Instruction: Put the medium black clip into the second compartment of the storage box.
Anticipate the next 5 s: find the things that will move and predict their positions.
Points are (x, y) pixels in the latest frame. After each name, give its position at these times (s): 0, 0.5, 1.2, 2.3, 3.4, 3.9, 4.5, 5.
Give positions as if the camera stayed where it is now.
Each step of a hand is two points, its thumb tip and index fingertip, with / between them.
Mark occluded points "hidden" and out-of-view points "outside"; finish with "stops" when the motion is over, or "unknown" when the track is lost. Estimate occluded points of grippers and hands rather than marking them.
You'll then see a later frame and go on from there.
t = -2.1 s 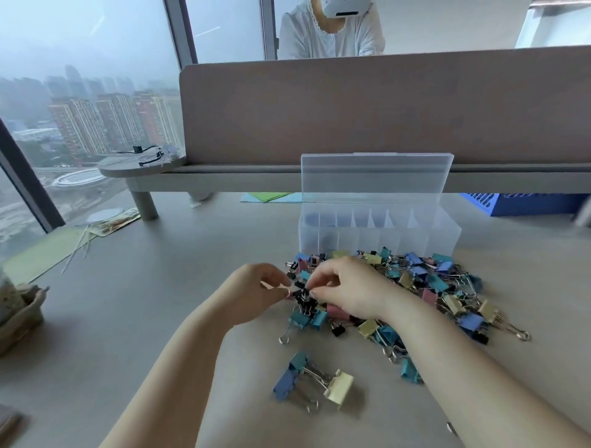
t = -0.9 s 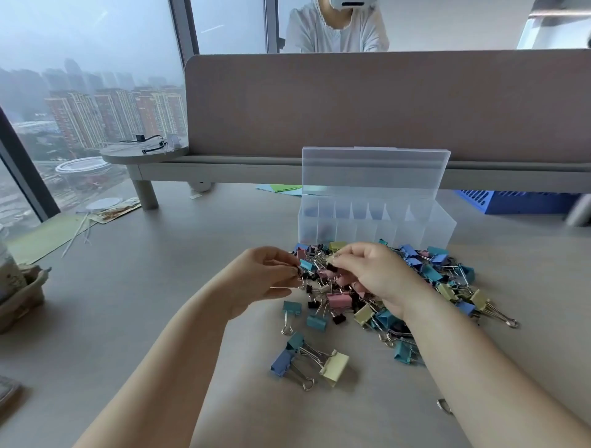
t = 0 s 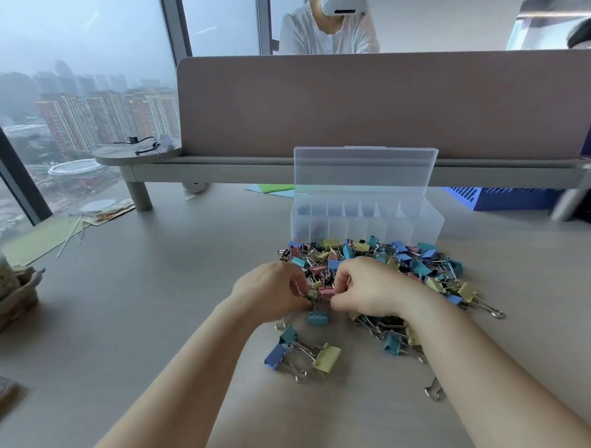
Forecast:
bunch of small mixed binder clips: hidden (349, 275) hidden hidden hidden (346, 261) hidden hidden
left hand: (311, 299)/(308, 290) (308, 290)/(307, 285) (283, 254)/(294, 257) (293, 257)/(292, 265) (275, 277)/(276, 264) (288, 266)/(282, 272) (286, 251)/(281, 267) (289, 276)/(289, 262)
right hand: (330, 301)/(337, 300) (332, 261)/(329, 258) (306, 276)/(322, 275) (312, 294)/(319, 283) (307, 297)/(301, 296) (333, 244)/(330, 237) (326, 262)/(338, 270) (319, 273)/(338, 284)

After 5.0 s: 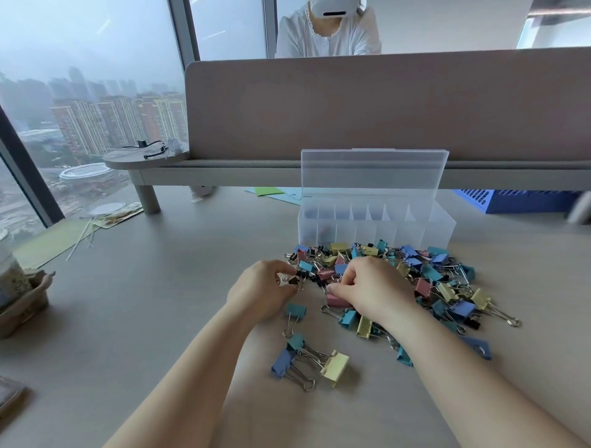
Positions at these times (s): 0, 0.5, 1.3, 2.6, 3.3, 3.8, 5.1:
left hand: (296, 280)/(296, 266) (302, 264)/(295, 271) (295, 258)/(279, 263) (295, 253)/(297, 264) (309, 275)/(296, 268) (279, 251)/(284, 255) (304, 268)/(286, 262)
right hand: (327, 278)/(346, 289) (338, 273)/(353, 290) (323, 280)/(326, 282) (320, 272)/(310, 273) (309, 280)/(320, 279) (343, 235)/(331, 245) (325, 264)/(313, 264)

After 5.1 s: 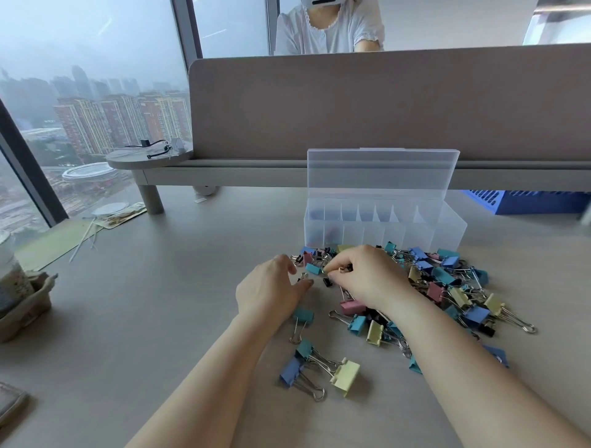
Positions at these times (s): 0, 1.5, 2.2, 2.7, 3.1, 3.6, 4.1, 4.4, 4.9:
bunch of small, mostly black binder clips: hidden (280, 266) hidden hidden (288, 241) (285, 257) (297, 257) (303, 258) (312, 273)
bunch of small mixed binder clips: hidden (380, 259) hidden hidden (358, 243) hidden hidden hidden hidden
left hand: (311, 271)/(293, 265) (285, 237)/(288, 254) (290, 246)/(286, 248) (308, 251)/(298, 251) (289, 238)/(294, 242) (296, 227)/(288, 244) (307, 244)/(314, 241) (318, 251)/(321, 259) (323, 274)/(337, 264)
right hand: (333, 267)/(321, 267) (363, 222)/(377, 247) (325, 255)/(339, 264) (338, 260)/(344, 269) (345, 229)/(346, 236) (334, 223)/(340, 247) (335, 268)/(336, 268) (339, 274)/(334, 269) (346, 278)/(342, 273)

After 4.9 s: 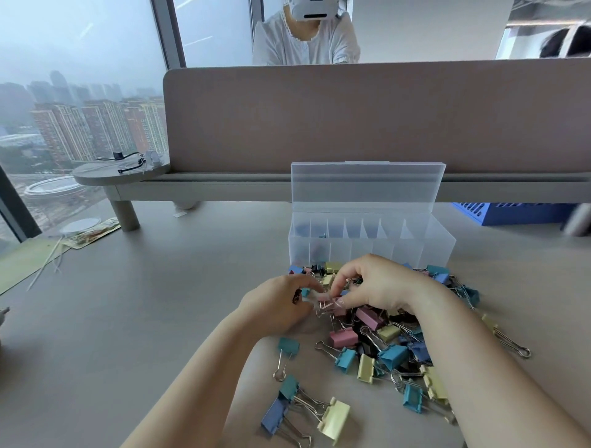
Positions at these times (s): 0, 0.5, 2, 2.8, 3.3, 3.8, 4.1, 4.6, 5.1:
bunch of small, mostly black binder clips: (297, 296) (305, 302) (285, 296) hidden hidden hidden hidden hidden (269, 277)
left hand: (309, 297)/(324, 285) (327, 302)/(334, 290) (306, 276)/(308, 281) (293, 274)/(303, 286) (296, 271)/(291, 295) (296, 286)/(294, 292) (309, 303)/(301, 294) (310, 277)/(305, 282) (279, 251)/(281, 260)
right hand: (333, 303)/(329, 297) (343, 285)/(340, 288) (332, 310)/(327, 303) (338, 295)/(328, 300) (325, 304)/(321, 300) (317, 299)/(352, 297) (314, 303)/(346, 304) (317, 280)/(328, 287) (344, 227)/(346, 249)

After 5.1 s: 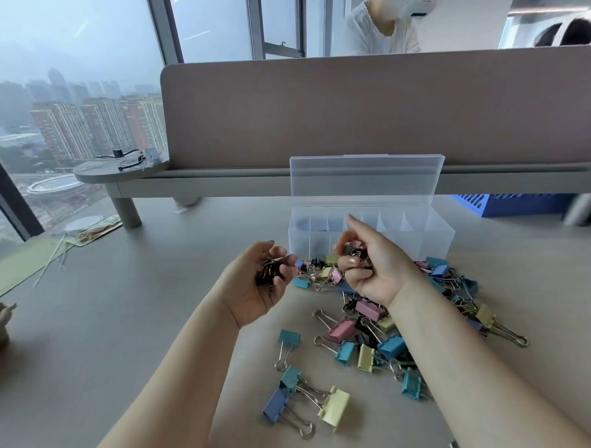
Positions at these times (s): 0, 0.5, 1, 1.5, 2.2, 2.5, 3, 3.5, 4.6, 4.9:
bunch of small mixed binder clips: (358, 254) hidden hidden hidden hidden hidden hidden (328, 266) (325, 273) hidden
left hand: (279, 245)/(281, 253) (285, 253)/(287, 257) (300, 266)/(297, 266) (301, 271)/(305, 275) (306, 275)/(318, 269) (311, 282)/(324, 270) (299, 278)/(306, 272) (312, 258)/(308, 252) (304, 264)/(296, 258) (304, 266)/(291, 262)
right hand: (343, 220)/(345, 241) (304, 264)/(297, 261) (309, 264)/(300, 266) (311, 246)/(315, 249) (315, 240)/(318, 257) (321, 266)/(323, 271) (318, 276)/(311, 273) (321, 281)/(318, 281) (320, 280)/(314, 278) (320, 269)/(315, 271)

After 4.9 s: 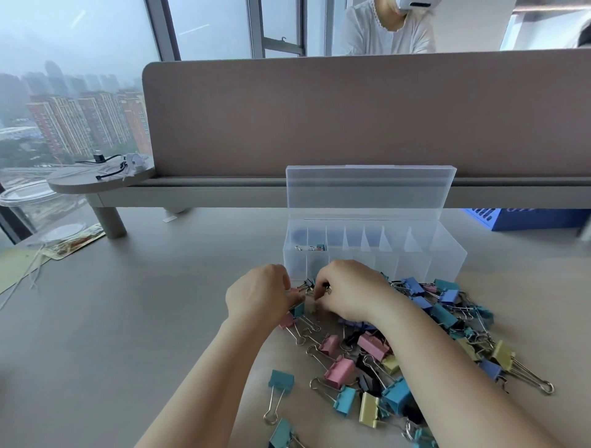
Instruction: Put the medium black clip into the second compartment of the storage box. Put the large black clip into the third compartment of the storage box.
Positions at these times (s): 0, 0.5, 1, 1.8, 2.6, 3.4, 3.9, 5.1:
bunch of small, mostly black binder clips: hidden hidden (272, 271) (290, 220) (298, 247) stops
bunch of small mixed binder clips: hidden hidden hidden (332, 217) (316, 247) stops
left hand: (300, 287)/(286, 283) (301, 279)/(290, 282) (296, 249)/(285, 258) (277, 194)/(289, 197) (275, 184)/(293, 196) (304, 279)/(309, 266) (315, 278)/(303, 270) (301, 281)/(299, 269)
right hand: (317, 294)/(312, 295) (299, 299)/(321, 298) (311, 307)/(319, 299) (329, 196)/(323, 199) (321, 189)/(312, 203) (325, 293)/(317, 285) (320, 286)/(314, 281) (326, 266)/(337, 282)

